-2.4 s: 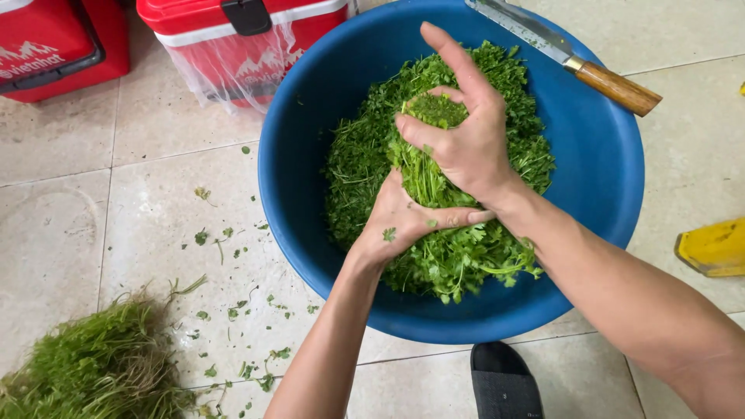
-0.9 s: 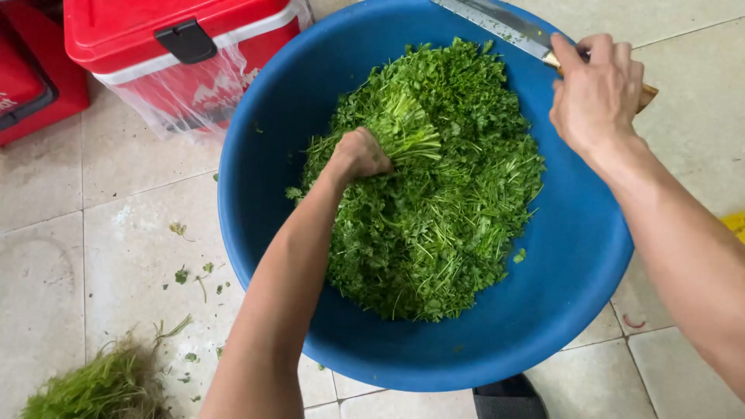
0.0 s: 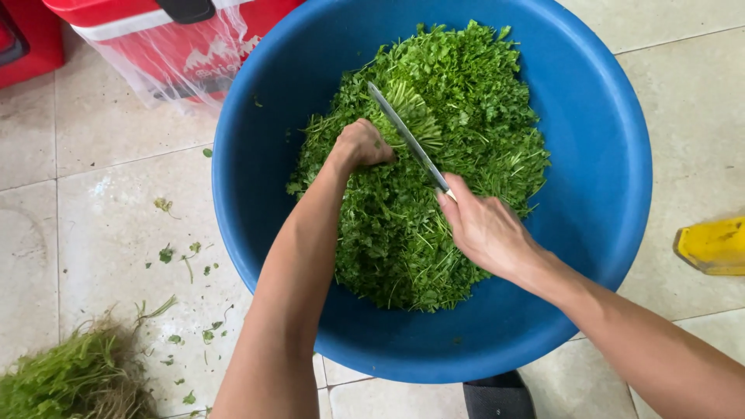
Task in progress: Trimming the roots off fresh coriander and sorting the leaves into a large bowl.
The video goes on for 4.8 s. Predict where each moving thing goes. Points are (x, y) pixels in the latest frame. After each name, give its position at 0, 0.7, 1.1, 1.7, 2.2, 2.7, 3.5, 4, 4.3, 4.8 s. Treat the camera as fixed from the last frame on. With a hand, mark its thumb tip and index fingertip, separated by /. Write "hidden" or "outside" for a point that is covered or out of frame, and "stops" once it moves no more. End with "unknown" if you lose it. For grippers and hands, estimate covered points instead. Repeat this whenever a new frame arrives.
wooden-handled knife: (434, 176) (441, 187) (473, 120) (578, 27) (604, 33) (604, 33) (604, 33) (604, 33) (577, 28) (435, 143)
bunch of fresh coriander: (382, 145) (386, 162) (341, 141) (340, 134) (431, 149) (437, 181) (383, 188) (388, 123) stops
left hand: (382, 151)/(374, 155) (386, 161)/(376, 165) (350, 131)/(340, 112) (359, 141)/(356, 108) (443, 160)/(386, 25) (477, 198)/(389, 79) (414, 202)/(410, 174) (399, 138)/(388, 136) (400, 144)/(386, 141) (402, 148)/(389, 141)
right hand: (442, 198)/(445, 183) (445, 207)/(450, 201) (495, 155)/(487, 130) (576, 63)/(574, 28) (394, 163)/(436, 14) (401, 112)/(417, 32) (367, 120)/(370, 64) (509, 38)/outside (570, 76)/(581, 33) (444, 174)/(447, 149)

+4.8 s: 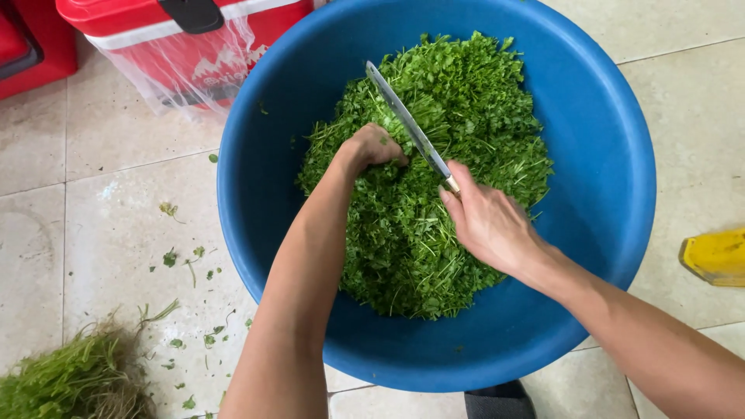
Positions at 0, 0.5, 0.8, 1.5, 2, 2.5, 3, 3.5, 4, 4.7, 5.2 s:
wooden-handled knife: (441, 168) (448, 174) (444, 176) (541, 81) (586, 55) (603, 62) (603, 62) (603, 62) (478, 112) (441, 144) (435, 145)
bunch of fresh coriander: (391, 142) (398, 143) (394, 151) (337, 141) (394, 171) (431, 198) (425, 149) (404, 108) (407, 107) (406, 109) (403, 113)
left hand: (406, 164)/(393, 156) (408, 166)/(392, 159) (403, 167)/(385, 165) (354, 160)/(349, 142) (376, 200)/(389, 204) (448, 215)/(451, 186) (460, 176)/(431, 160) (402, 125)/(392, 124) (408, 129)/(399, 128) (404, 128)/(395, 125) (402, 129)/(395, 135)
right hand: (448, 195)/(452, 170) (454, 203)/(458, 189) (450, 205)/(454, 192) (541, 126)/(543, 89) (567, 86)/(572, 60) (415, 176)/(412, 144) (439, 96)/(449, 115) (498, 44)/(509, 17) (488, 136)/(496, 112) (449, 177)/(451, 158) (447, 178)/(448, 164)

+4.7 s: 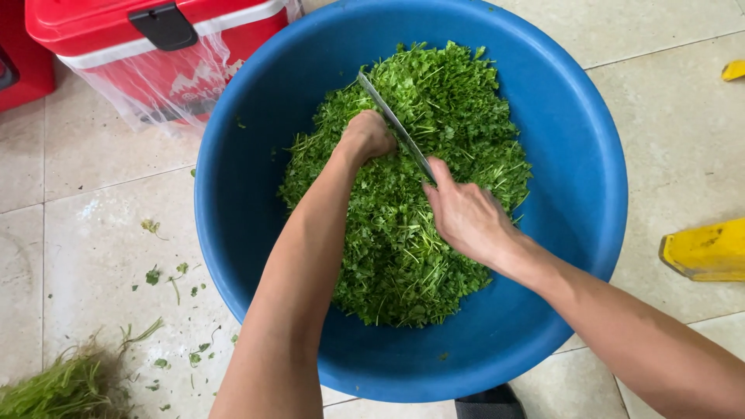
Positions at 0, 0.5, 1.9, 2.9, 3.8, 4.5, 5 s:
wooden-handled knife: (420, 161) (415, 160) (438, 199) (474, 195) (305, 187) (0, 235) (106, 49)
left hand: (388, 140)/(379, 138) (386, 142)/(379, 147) (357, 217)/(376, 139) (316, 200)/(304, 182) outside outside unknown
right hand: (431, 191)/(432, 172) (430, 191)/(430, 177) (457, 223)/(455, 144) (484, 216)/(515, 128) (348, 193)/(364, 198) (87, 240)/(45, 187) (158, 69)/(125, 2)

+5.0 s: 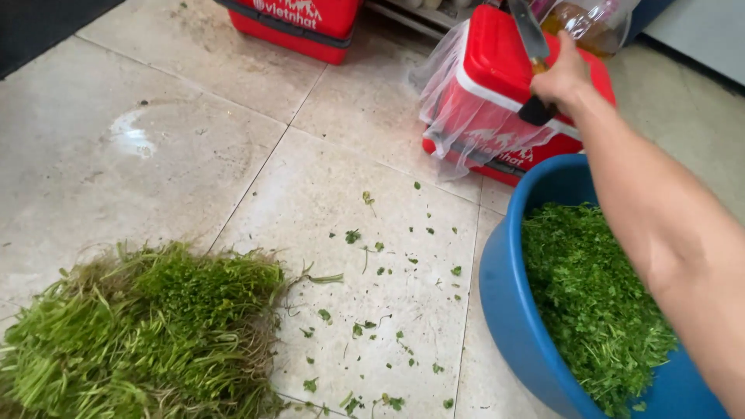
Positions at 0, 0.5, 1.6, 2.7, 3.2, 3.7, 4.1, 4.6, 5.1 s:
handful of chopped coriander: hidden hidden (730, 228) outside outside (698, 287) outside hidden hidden
right hand: (540, 85)/(567, 30) (641, 198)/(645, 153) (727, 224)/(726, 193) outside outside (735, 301)/(702, 256) outside (724, 374)/(695, 344) (720, 358)/(696, 336)

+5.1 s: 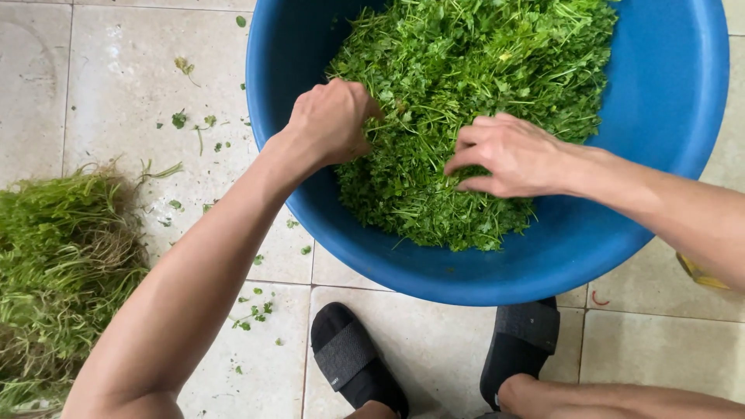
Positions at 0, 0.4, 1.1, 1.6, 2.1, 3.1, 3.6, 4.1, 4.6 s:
small clump of yellowed coriander scraps: hidden hidden (438, 150) (368, 127) (359, 117) (418, 111) (387, 93) (401, 127) (421, 111)
left hand: (369, 148)/(377, 111) (414, 160)/(403, 145) (436, 156)/(436, 160) (364, 130)/(370, 130) (347, 107)/(356, 118) (403, 109)/(413, 107) (387, 92)/(388, 106) (433, 143)/(425, 116) (417, 117)/(416, 142)
right hand: (462, 187)/(451, 169) (469, 171)/(461, 160) (458, 155)/(451, 147) (464, 170)/(455, 163) (412, 126)/(407, 113) (443, 119)/(432, 112) (454, 119)/(443, 116) (450, 123)/(440, 118) (453, 109)/(431, 100)

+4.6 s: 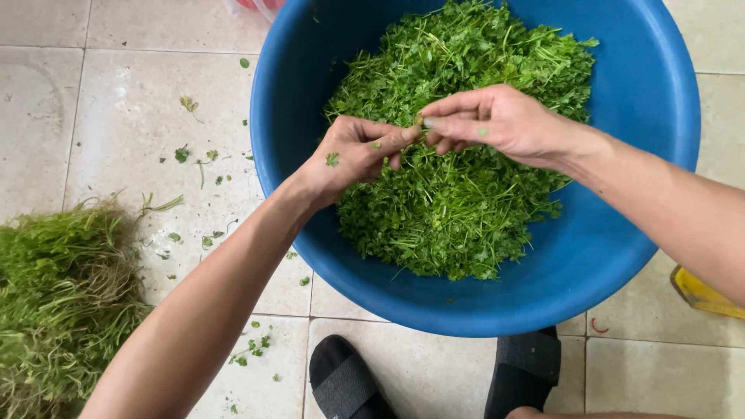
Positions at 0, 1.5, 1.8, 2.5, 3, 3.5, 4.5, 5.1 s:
small clump of yellowed coriander scraps: (416, 126) (326, 126) (353, 121) (401, 131) (432, 137) (375, 143) (411, 166) (63, 130)
wilted yellow coriander sprig: hidden (489, 93) (499, 89) (470, 137) (451, 148) (375, 143) (412, 177) hidden
left hand: (412, 131)/(412, 155) (334, 107)/(330, 137) (362, 102)/(359, 129) (400, 144)/(412, 152) (417, 137)/(433, 140) (385, 102)/(376, 132) (420, 112)/(416, 159) (53, 84)/(61, 123)
right hand: (446, 122)/(425, 116) (493, 98)/(498, 94) (509, 84)/(502, 86) (454, 124)/(449, 132) (439, 124)/(434, 137) (428, 130)/(411, 121) (418, 166)/(424, 148) (457, 166)/(452, 152)

